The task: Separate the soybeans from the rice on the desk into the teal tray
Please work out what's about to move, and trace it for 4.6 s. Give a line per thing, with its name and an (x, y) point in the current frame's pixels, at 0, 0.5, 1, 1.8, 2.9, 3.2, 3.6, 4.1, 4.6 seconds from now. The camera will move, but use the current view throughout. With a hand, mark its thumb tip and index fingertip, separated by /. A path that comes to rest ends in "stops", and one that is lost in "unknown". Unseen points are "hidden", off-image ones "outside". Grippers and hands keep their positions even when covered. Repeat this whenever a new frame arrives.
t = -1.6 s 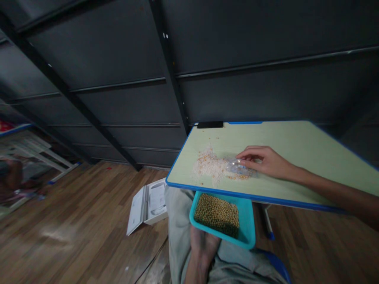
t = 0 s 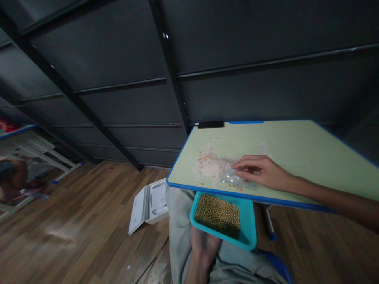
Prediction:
clear plastic protractor: (236, 179) (235, 182) (234, 183) (233, 185) (231, 186) (225, 186) (224, 172) (235, 160) (239, 168)
right hand: (238, 174)/(232, 171) (237, 177)/(230, 174) (237, 178)/(230, 175) (237, 181)/(230, 178) (234, 182)/(225, 178) (228, 183)/(219, 180) (226, 170)/(217, 167) (239, 158)/(232, 154) (244, 165)/(234, 163)

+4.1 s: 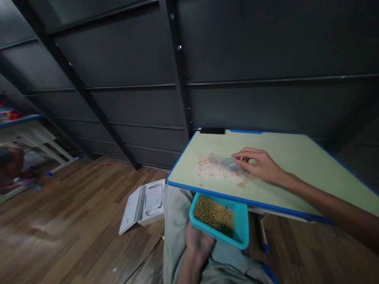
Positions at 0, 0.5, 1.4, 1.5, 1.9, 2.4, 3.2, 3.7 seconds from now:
teal plastic tray with soybeans: (220, 219) (217, 217) (227, 225) stops
clear plastic protractor: (235, 164) (238, 172) (237, 180) (237, 184) (237, 173) (237, 177) (236, 182) (235, 188)
left hand: (202, 211)/(205, 200) (209, 214)/(212, 202) (217, 214)/(224, 206) (217, 214)/(223, 205) stops
right hand: (238, 162)/(232, 158) (242, 169)/(234, 166) (241, 177)/(233, 173) (240, 180)/(232, 176) (242, 170)/(233, 167) (241, 173)/(232, 170) (239, 180)/(230, 174) (238, 186)/(229, 180)

